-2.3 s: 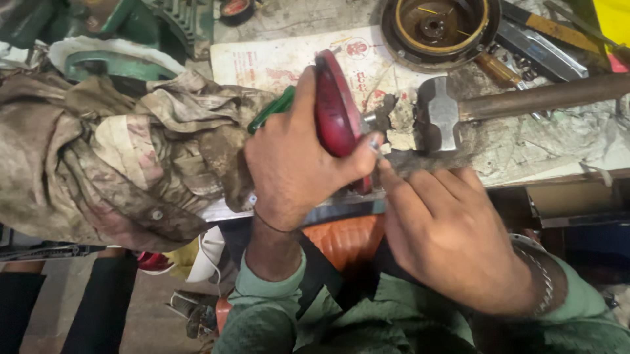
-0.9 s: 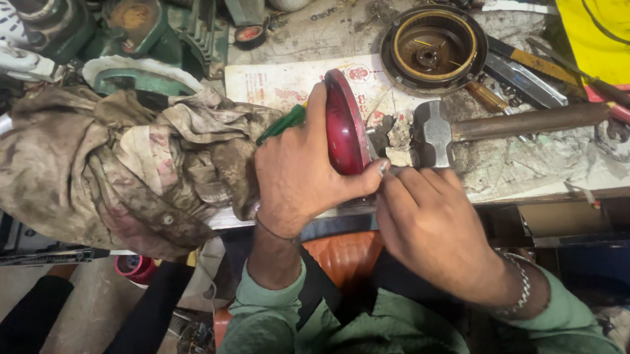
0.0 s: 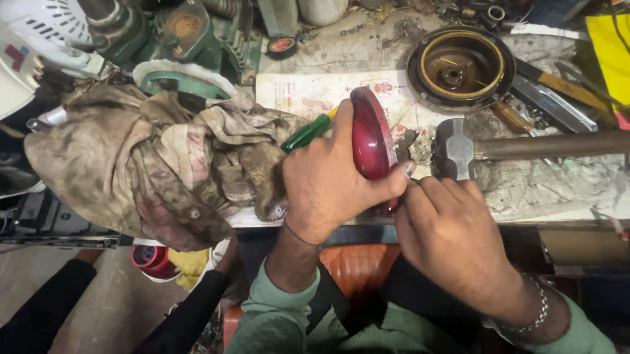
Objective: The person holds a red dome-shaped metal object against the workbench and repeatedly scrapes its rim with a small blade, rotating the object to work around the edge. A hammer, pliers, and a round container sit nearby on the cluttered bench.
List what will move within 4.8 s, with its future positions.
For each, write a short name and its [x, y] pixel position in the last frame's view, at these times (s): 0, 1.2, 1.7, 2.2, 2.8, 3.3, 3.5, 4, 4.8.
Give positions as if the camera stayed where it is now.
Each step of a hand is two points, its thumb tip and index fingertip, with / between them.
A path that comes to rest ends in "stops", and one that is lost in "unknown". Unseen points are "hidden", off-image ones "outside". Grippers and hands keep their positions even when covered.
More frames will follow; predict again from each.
red dome-shaped metal cover: [373, 140] [360, 140] [358, 139] [363, 138] [364, 139] [366, 140] [366, 137] [357, 141] [362, 140]
small scraping blade: hidden [396, 178] [384, 148] [390, 162] [398, 178] [396, 178] [396, 178] [394, 178] hidden
left hand: [408, 172]/[343, 102] [397, 164]/[336, 99] [399, 161]/[333, 98] [403, 165]/[338, 99] [403, 165]/[339, 97] [410, 197]/[338, 96] [402, 173]/[341, 88] [396, 162]/[337, 99] [401, 161]/[341, 99]
right hand: [408, 214]/[415, 214] [403, 224]/[398, 183] [401, 214]/[393, 179] [399, 221]/[402, 207] [399, 219]/[398, 194] [398, 217]/[401, 200] [395, 210]/[405, 205] [402, 224]/[396, 187] [399, 214]/[394, 186]

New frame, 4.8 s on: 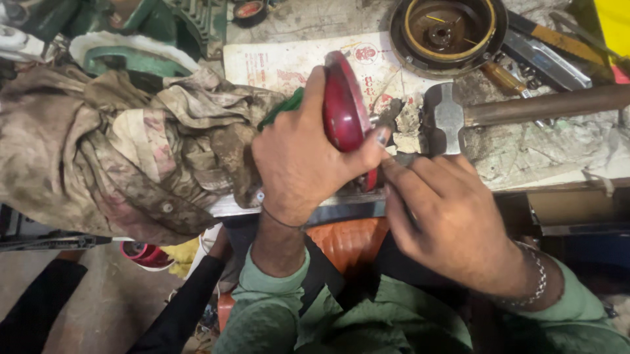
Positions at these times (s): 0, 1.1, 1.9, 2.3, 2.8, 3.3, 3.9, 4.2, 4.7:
red dome-shaped metal cover: [345, 112] [339, 113] [334, 112] [335, 111] [334, 110] [326, 118] [339, 118] stops
small scraping blade: hidden [372, 148] [370, 142] [359, 118] [360, 117] [367, 135] [372, 151] [368, 141] [362, 126]
left hand: [388, 133]/[320, 69] [376, 131]/[310, 66] [368, 128]/[304, 66] [377, 134]/[304, 64] [370, 137]/[307, 60] [355, 132]/[297, 78] [373, 137]/[307, 76] [372, 137]/[306, 78] [378, 154]/[304, 72]

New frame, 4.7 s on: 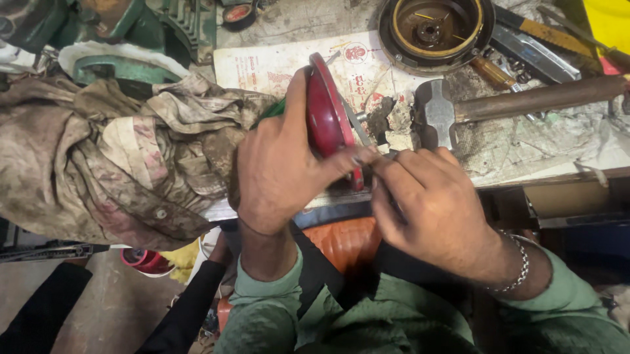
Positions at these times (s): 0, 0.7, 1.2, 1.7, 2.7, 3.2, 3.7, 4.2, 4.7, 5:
red dome-shaped metal cover: [330, 118] [321, 116] [328, 116] [340, 116] [326, 114] [327, 115] [329, 116] [320, 114] [322, 113] [334, 105]
small scraping blade: [355, 125] [357, 135] [350, 116] [352, 117] [357, 119] [349, 117] [368, 142] [358, 133] [360, 137] [367, 136]
left hand: [372, 153]/[295, 73] [355, 129]/[293, 73] [362, 130]/[296, 71] [377, 145]/[308, 74] [361, 133]/[300, 66] [360, 125]/[299, 74] [364, 123]/[300, 72] [353, 118]/[294, 75] [354, 119]/[299, 75] [365, 104]/[314, 83]
right hand: [380, 188]/[374, 165] [379, 194]/[371, 158] [379, 192]/[370, 163] [382, 190]/[384, 176] [381, 187]/[373, 154] [380, 192]/[369, 160] [383, 192]/[373, 159] [378, 190]/[366, 154] [379, 195]/[369, 157] [377, 185]/[375, 168]

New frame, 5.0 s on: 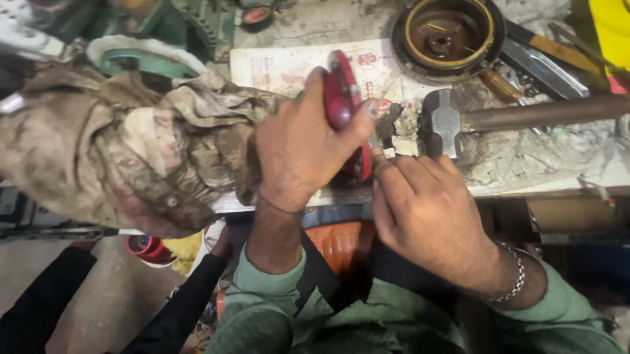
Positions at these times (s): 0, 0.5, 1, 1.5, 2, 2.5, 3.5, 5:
small scraping blade: [374, 141] [376, 145] [365, 140] [369, 140] [373, 140] [377, 154] [372, 145] [378, 151]
left hand: [374, 109]/[325, 86] [381, 108]/[328, 86] [369, 110]/[318, 81] [385, 161]/[320, 71] [372, 130]/[315, 65] [374, 139]/[314, 67] [368, 124]/[318, 77] [376, 135]/[316, 86]
right hand: [381, 189]/[380, 172] [385, 192]/[383, 170] [382, 194]/[376, 166] [386, 192]/[387, 173] [384, 189]/[377, 155] [384, 198]/[376, 166] stops

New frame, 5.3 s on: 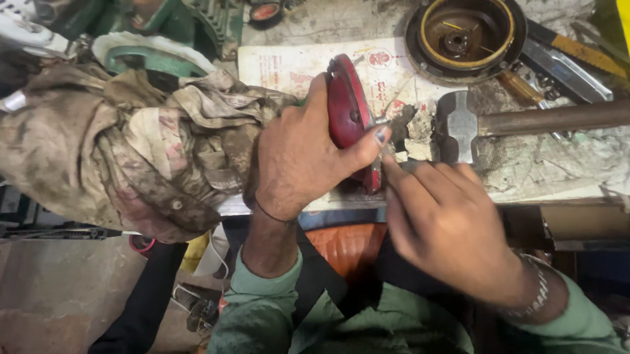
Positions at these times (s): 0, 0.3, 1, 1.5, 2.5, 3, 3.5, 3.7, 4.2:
red dome-shaped metal cover: [349, 115] [345, 117] [359, 111] [351, 116] [362, 114] [365, 123] [356, 118] stops
left hand: [384, 136]/[327, 87] [383, 135]/[327, 93] [394, 153]/[329, 66] [383, 142]/[322, 74] [404, 158]/[335, 62] [405, 156]/[338, 78] [395, 143]/[328, 81] [396, 146]/[325, 78] [396, 142]/[331, 87]
right hand: [394, 200]/[387, 165] [392, 201]/[388, 174] [391, 186]/[400, 182] [397, 203]/[390, 168] [396, 186]/[404, 180] [399, 195]/[406, 189] [395, 196]/[390, 168] [393, 195]/[387, 162] [395, 193]/[393, 175]

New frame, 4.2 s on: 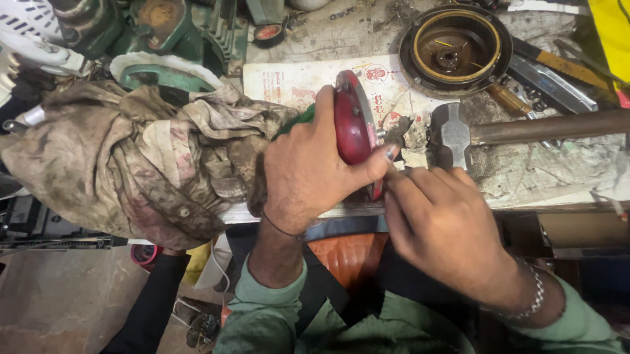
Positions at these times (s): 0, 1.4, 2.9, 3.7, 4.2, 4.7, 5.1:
red dome-shaped metal cover: [355, 129] [355, 129] [335, 135] [339, 135] stops
left hand: [394, 153]/[330, 101] [394, 154]/[327, 92] [366, 145]/[308, 96] [374, 144]/[317, 107] [377, 146]/[322, 109] [374, 146]/[321, 109] [376, 144]/[317, 99]
right hand: [394, 202]/[392, 184] [391, 201]/[397, 193] [382, 209]/[377, 171] stops

